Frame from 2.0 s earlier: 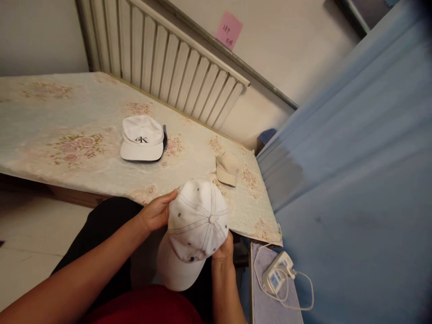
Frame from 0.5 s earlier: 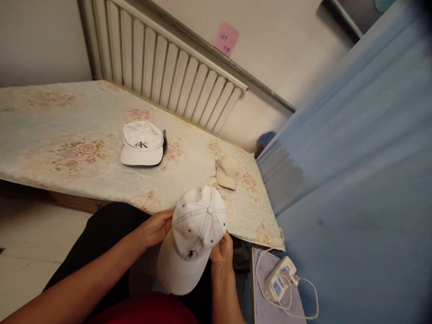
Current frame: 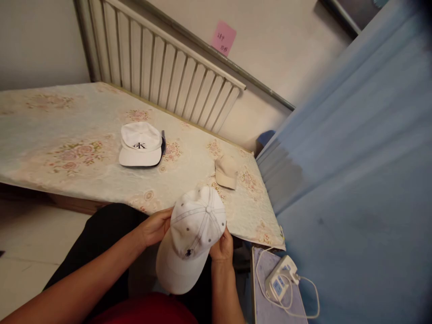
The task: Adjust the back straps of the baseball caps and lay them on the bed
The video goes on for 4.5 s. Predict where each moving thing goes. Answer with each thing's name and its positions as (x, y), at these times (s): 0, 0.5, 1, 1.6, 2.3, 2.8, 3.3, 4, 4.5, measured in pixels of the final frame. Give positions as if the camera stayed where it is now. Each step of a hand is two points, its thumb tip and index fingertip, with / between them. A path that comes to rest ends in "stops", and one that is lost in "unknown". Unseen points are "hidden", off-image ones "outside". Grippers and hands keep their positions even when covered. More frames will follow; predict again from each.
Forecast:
right hand: (223, 220)/(216, 215) (222, 221)/(217, 217) (221, 221)/(216, 217) (221, 218)/(216, 215) (220, 212)/(214, 209) (219, 213)/(214, 207) (217, 213)/(211, 210) stops

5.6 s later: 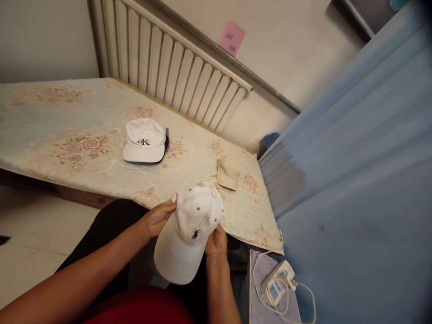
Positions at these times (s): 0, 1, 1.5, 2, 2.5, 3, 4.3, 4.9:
white baseball cap with dark stitching and small pony logo: (191, 230) (196, 234) (192, 239) (191, 240) (198, 235) (199, 235) (197, 238) (195, 238)
left hand: (183, 205)/(189, 197) (177, 195)/(190, 196) (167, 195)/(186, 202) (170, 192)/(192, 198) (178, 208)/(189, 213) (182, 217)/(194, 215) (182, 220)/(191, 219) (183, 222)/(190, 221)

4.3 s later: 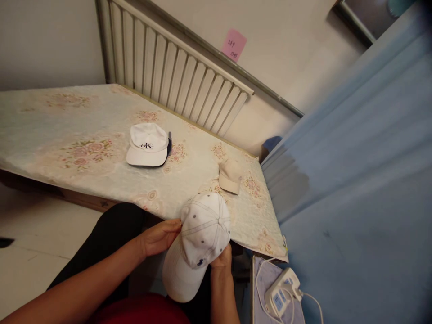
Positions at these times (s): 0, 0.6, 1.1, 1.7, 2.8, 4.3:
white baseball cap with dark stitching and small pony logo: (198, 243) (197, 243) (196, 245) (196, 246) (194, 246) (197, 186)
left hand: (184, 225)/(193, 224) (185, 226)/(192, 226) (186, 228)/(195, 223) (186, 229)/(196, 223) (184, 230)/(195, 223) (192, 174)/(199, 173)
right hand: (220, 229)/(213, 226) (217, 230)/(212, 224) (217, 231)/(211, 225) (217, 232)/(211, 226) (215, 233)/(210, 229) (211, 181)/(209, 177)

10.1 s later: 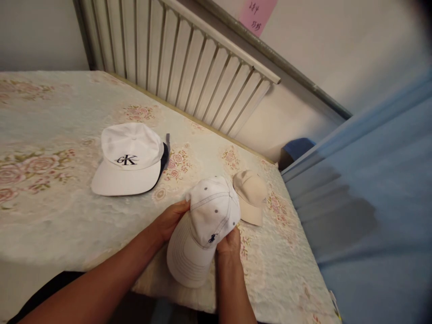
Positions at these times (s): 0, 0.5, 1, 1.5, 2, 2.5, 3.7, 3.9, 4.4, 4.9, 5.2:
white baseball cap with dark stitching and small pony logo: (205, 228) (204, 228) (207, 230) (206, 231) (206, 233) (206, 234) (204, 238) (205, 239) (206, 241) stops
right hand: (225, 212)/(220, 204) (226, 211)/(221, 203) (230, 210)/(225, 202) (229, 209)/(223, 202) (230, 210)/(225, 204) (230, 212)/(225, 204) (231, 211)/(223, 203) (231, 212)/(224, 205) (237, 209)/(227, 203) stops

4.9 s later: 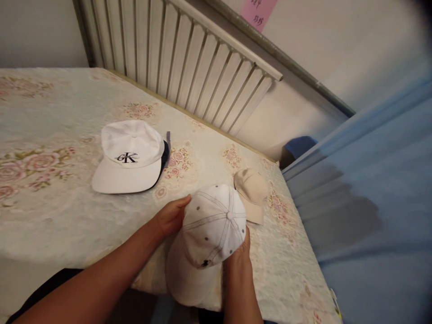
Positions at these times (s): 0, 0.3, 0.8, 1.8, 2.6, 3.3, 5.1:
right hand: (237, 209)/(230, 202) (237, 209)/(231, 201) (238, 210)/(231, 203) (236, 210)/(230, 202) (236, 209)/(230, 201) (236, 209)/(226, 205) (230, 216)/(228, 212)

